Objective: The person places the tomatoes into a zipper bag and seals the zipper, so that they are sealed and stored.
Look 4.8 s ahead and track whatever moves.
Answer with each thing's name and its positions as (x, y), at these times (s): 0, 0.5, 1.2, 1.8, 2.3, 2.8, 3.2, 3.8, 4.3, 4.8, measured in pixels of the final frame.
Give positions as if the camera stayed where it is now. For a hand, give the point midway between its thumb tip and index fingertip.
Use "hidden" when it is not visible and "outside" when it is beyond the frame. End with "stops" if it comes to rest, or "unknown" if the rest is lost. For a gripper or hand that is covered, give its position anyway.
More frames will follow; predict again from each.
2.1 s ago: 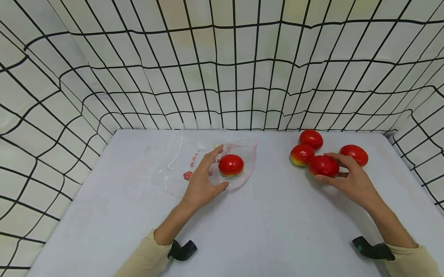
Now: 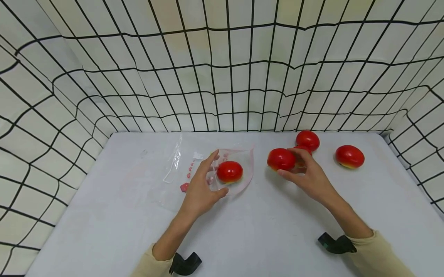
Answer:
clear plastic zipper bag: (205, 171) (204, 171) (204, 171) (202, 171) (201, 170) (198, 169) stops
red tomato: (230, 172) (229, 172) (229, 172) (228, 170) (225, 168) (223, 165) (222, 167) (220, 168) stops
red tomato: (282, 160) (268, 161) (259, 163) (253, 162) (245, 160) (241, 154) (237, 155) (233, 155) (230, 157) (229, 156)
right hand: (275, 162) (261, 163) (252, 164) (247, 164) (240, 162) (239, 157) (234, 157) (229, 156) (226, 158) (226, 159)

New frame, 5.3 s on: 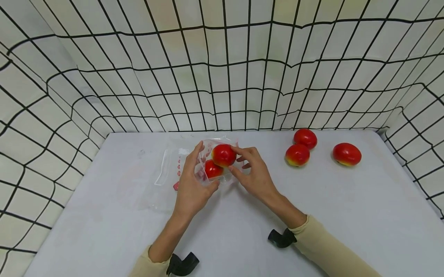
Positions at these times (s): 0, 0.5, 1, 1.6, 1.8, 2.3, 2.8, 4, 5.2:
red tomato: (214, 168) (210, 168) (205, 169) stops
red tomato: (223, 155) (219, 157) (216, 158) (219, 164) stops
right hand: (222, 159) (218, 162) (215, 163) (221, 162) (227, 159) (245, 154) (260, 151) (279, 152) (292, 151)

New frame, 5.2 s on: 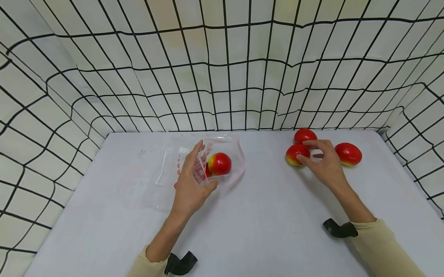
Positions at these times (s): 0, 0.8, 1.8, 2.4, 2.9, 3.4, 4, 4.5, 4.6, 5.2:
red tomato: (298, 155) (298, 155) (290, 156) (281, 158) (272, 158) (262, 158) (253, 159) (249, 159) (247, 159) (238, 160)
right hand: (292, 150) (290, 152) (282, 154) (274, 157) (266, 159) (256, 159) (246, 160) (242, 160) (242, 159) (232, 162)

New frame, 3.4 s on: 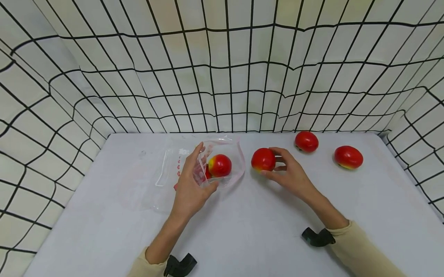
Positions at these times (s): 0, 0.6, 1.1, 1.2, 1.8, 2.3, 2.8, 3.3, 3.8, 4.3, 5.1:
red tomato: (204, 172) (204, 172) (204, 172) (204, 172) (202, 173) (198, 173) (188, 172) (187, 172) (183, 172) (178, 171) (173, 170)
red tomato: (219, 165) (219, 165) (219, 165) (219, 165) (218, 165) (215, 166) (211, 167) (211, 166) (207, 168) (202, 168) (199, 170)
red tomato: (263, 160) (253, 161) (249, 161) (248, 161) (239, 162) (234, 163) (230, 164) (229, 162) (224, 162) (219, 163) (216, 166)
right hand: (257, 161) (247, 162) (243, 162) (242, 162) (233, 164) (230, 164) (226, 165) (225, 164) (222, 165) (219, 167) (222, 167)

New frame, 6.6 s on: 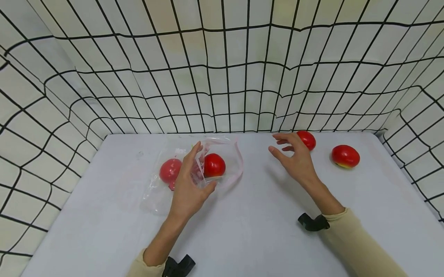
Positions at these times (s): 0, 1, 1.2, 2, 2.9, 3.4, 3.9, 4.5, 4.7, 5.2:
red tomato: (305, 141) (305, 141) (305, 141) (303, 141) (302, 142) (299, 141) (290, 144) (280, 144) (276, 146) (267, 148)
right hand: (263, 143) (289, 130) (293, 129) (294, 133) (292, 139) (291, 138) (283, 141) (273, 144) (270, 145) (262, 150)

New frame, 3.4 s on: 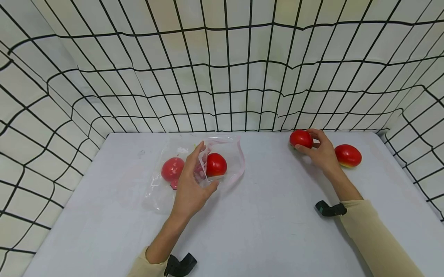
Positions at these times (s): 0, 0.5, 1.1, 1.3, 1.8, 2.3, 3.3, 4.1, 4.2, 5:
red tomato: (198, 170) (198, 170) (198, 170) (198, 170) (198, 170) (198, 170) (198, 170) (198, 170) (198, 170) (185, 172)
red tomato: (301, 140) (292, 143) (281, 143) (277, 145) (268, 147) (259, 151) (244, 158) (236, 160) (235, 161) (229, 161)
right hand: (293, 138) (285, 140) (275, 143) (271, 144) (263, 149) (254, 153) (240, 160) (232, 161) (232, 161) (226, 161)

